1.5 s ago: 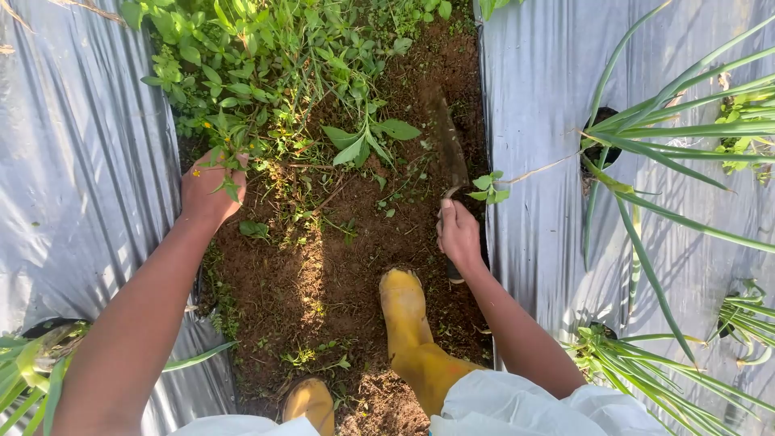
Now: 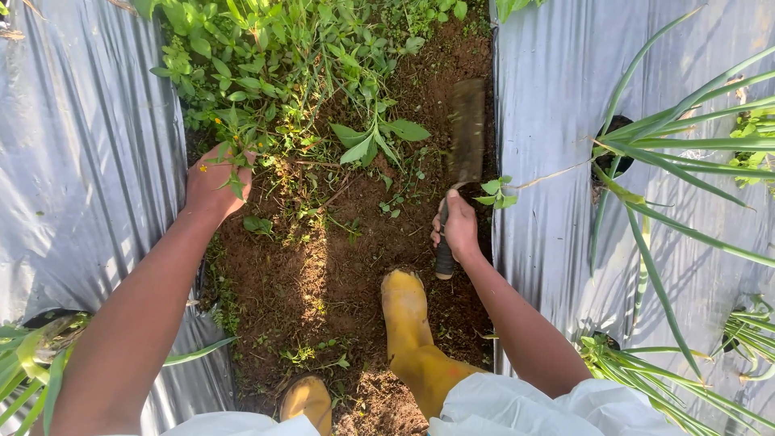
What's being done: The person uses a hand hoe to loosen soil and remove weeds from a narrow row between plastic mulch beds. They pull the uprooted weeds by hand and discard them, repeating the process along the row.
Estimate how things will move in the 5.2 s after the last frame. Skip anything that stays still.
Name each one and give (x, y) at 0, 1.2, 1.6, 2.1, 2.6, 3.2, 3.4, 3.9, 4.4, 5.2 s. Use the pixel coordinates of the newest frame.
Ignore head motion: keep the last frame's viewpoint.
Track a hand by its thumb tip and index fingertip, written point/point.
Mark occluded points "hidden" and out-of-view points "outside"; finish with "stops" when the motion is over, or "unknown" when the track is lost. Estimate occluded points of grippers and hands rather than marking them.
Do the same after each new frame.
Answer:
hand hoe with flat blade and dark handle: (460, 177) (425, 140) (403, 153) (382, 145) (417, 131) (394, 124) (369, 131) (348, 156) (357, 133) (367, 155)
bunch of weeds with yellow flowers: (232, 154) (230, 158) (224, 159) (224, 160) (229, 163) (233, 165) (234, 167) (239, 172) (237, 176) (227, 148)
broad-leaved weed clump: (375, 136) (375, 136) (348, 139) (304, 212) (305, 220) stops
left hand: (250, 147)/(250, 162) (244, 146)/(248, 158) (243, 143)/(247, 154) (228, 137)/(240, 140) (234, 150)/(242, 142) (232, 156)/(238, 143) (232, 160)/(232, 144) (244, 161)/(245, 149) (245, 168)/(246, 146) (238, 162)/(237, 168)
right hand: (453, 191)/(436, 210) (421, 162)/(410, 166) (401, 167)/(396, 169) (396, 165)/(392, 172) (417, 152)/(404, 160) (396, 146)/(386, 153) (380, 151)/(371, 159) (354, 173)/(353, 178) (358, 157)/(351, 164) (370, 177)/(364, 191)

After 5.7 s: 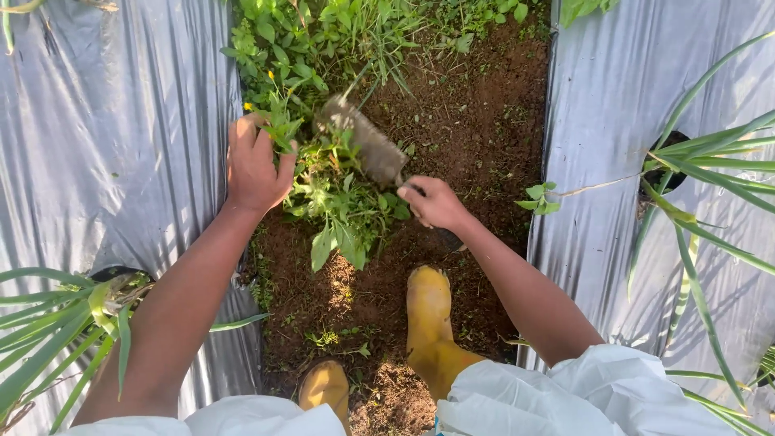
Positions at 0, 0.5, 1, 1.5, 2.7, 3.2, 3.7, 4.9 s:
hand hoe with flat blade and dark handle: (386, 167) (381, 163) (396, 128) (367, 159) (412, 155) (458, 117) (459, 109) (424, 120)
left hand: (292, 139)/(282, 147) (281, 153)/(280, 151) (279, 154)/(280, 144) (276, 156)/(279, 143) (282, 153)/(274, 137) stops
right hand: (409, 187)/(404, 197) (396, 180)/(401, 188) (406, 148)/(397, 154) (391, 171)/(386, 176) (431, 167)/(423, 179) (462, 127)/(446, 137) (472, 119)/(456, 131) (431, 132)/(420, 140)

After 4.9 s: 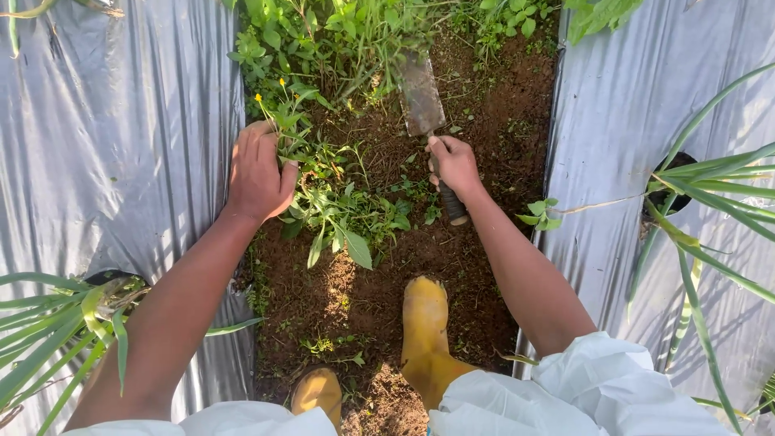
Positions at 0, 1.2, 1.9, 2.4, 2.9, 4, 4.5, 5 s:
hand hoe with flat blade and dark handle: (427, 128) (393, 116) (362, 139) (362, 129) (355, 167) (351, 183) (379, 191) (456, 171)
bunch of weeds with yellow flowers: (288, 121) (365, 263) (370, 262) (376, 257) (374, 260) (387, 273) (386, 263) (378, 257)
left hand: (289, 159)/(282, 148) (344, 272)/(335, 275) (360, 277)/(344, 275) (367, 266)/(358, 258) (360, 278)/(351, 263) (380, 288)/(371, 276) (377, 282)/(367, 268) (366, 274)/(351, 264)
right hand: (435, 141)/(423, 148) (408, 133)/(400, 139) (388, 156)/(397, 170) (380, 145)/(391, 164) (381, 178)/(399, 184) (376, 196)/(387, 205) (404, 204)/(420, 215) (462, 198)/(462, 217)

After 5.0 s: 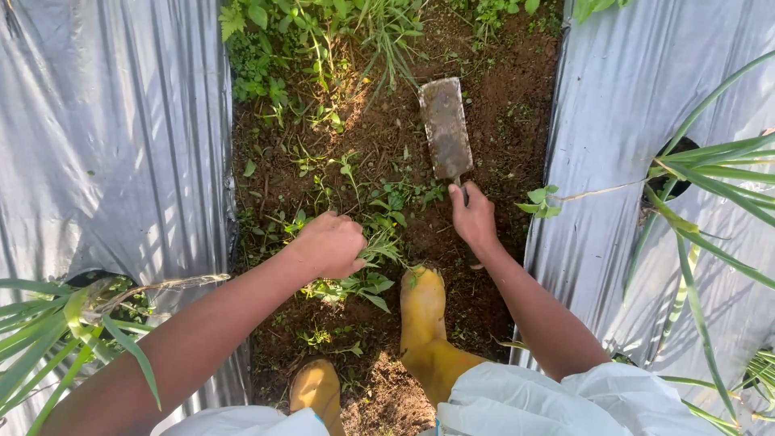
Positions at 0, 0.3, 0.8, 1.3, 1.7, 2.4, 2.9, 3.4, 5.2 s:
hand hoe with flat blade and dark handle: (452, 157) (433, 173) (375, 224) (350, 169) (389, 136) (443, 139) (439, 107) (447, 92) (411, 63)
bunch of weeds with yellow flowers: (375, 248) (379, 245) (390, 269) (379, 278) (366, 281) (366, 281) (366, 281) (366, 281) hidden
left hand: (362, 265)/(347, 255) (364, 262)/(348, 255) (380, 280)/(368, 265) (384, 284)/(356, 271) (304, 118)/(279, 94) (307, 150)/(260, 106) (338, 175)/(299, 140) (391, 280)/(372, 213) unknown
right hand: (458, 185)/(458, 204) (442, 196)/(443, 218) (398, 243)/(410, 249) (369, 193)/(388, 199) (392, 163)/(399, 177) (452, 160)/(458, 175) (435, 135)/(440, 127) (445, 116)/(439, 110) (393, 93)/(397, 85)

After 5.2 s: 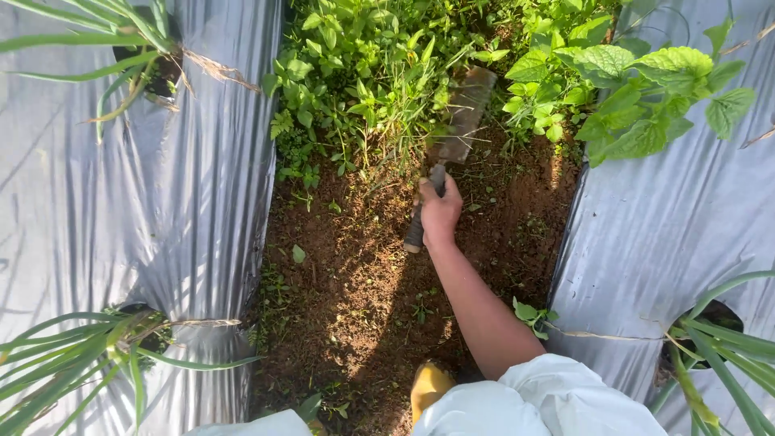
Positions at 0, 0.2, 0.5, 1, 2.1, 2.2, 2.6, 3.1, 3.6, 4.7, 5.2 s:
hand hoe with flat blade and dark handle: (449, 153) (428, 159) (439, 151) (468, 150) (436, 149) (456, 147) (448, 149) (441, 154) (437, 149) (474, 158) (485, 167)
right hand: (427, 178)/(434, 170) (403, 177)/(407, 172) (407, 176)/(410, 170) (457, 178)/(466, 171) (436, 171)/(430, 165) (447, 171)/(445, 165) (445, 173)/(443, 170) (432, 176)/(430, 171) (421, 170)/(415, 166) (456, 181)/(448, 176) (464, 188)/(462, 182)

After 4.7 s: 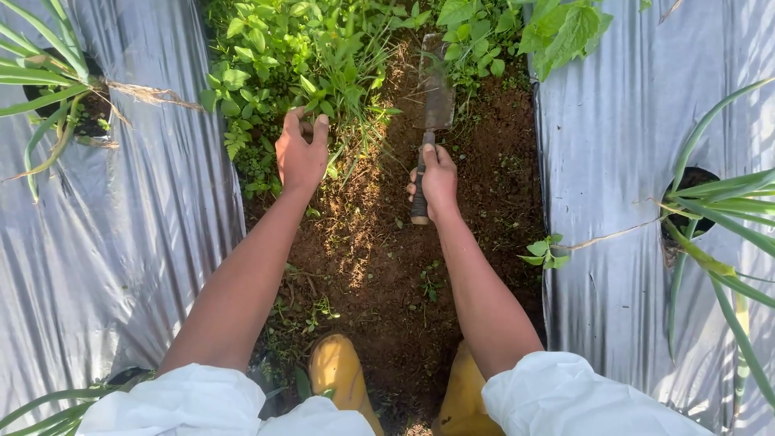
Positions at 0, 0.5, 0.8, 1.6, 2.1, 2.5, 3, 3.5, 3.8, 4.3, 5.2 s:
hand hoe with flat blade and dark handle: (432, 125) (445, 130) (435, 123) (454, 124) (471, 121) (476, 111) (409, 127) (482, 106) (477, 104) (485, 107) (428, 140)
left hand: (317, 120)/(303, 114) (309, 122)/(303, 116) (309, 122)/(303, 115) (309, 126)/(303, 118) (307, 124)/(301, 115) (301, 122)/(295, 115) (299, 123)/(293, 116) (292, 124)/(285, 116) (290, 126)/(283, 118) (283, 125)/(277, 117) (600, 55)/outside
right hand: (423, 151)/(413, 151) (432, 156)/(428, 153) (432, 158)/(426, 159) (451, 158)/(455, 151) (463, 155)/(467, 148) (466, 148)/(471, 142) (433, 161)/(428, 152) (479, 137)/(469, 131) (477, 140)/(465, 134) (477, 143)/(469, 137) (426, 176)/(420, 180)

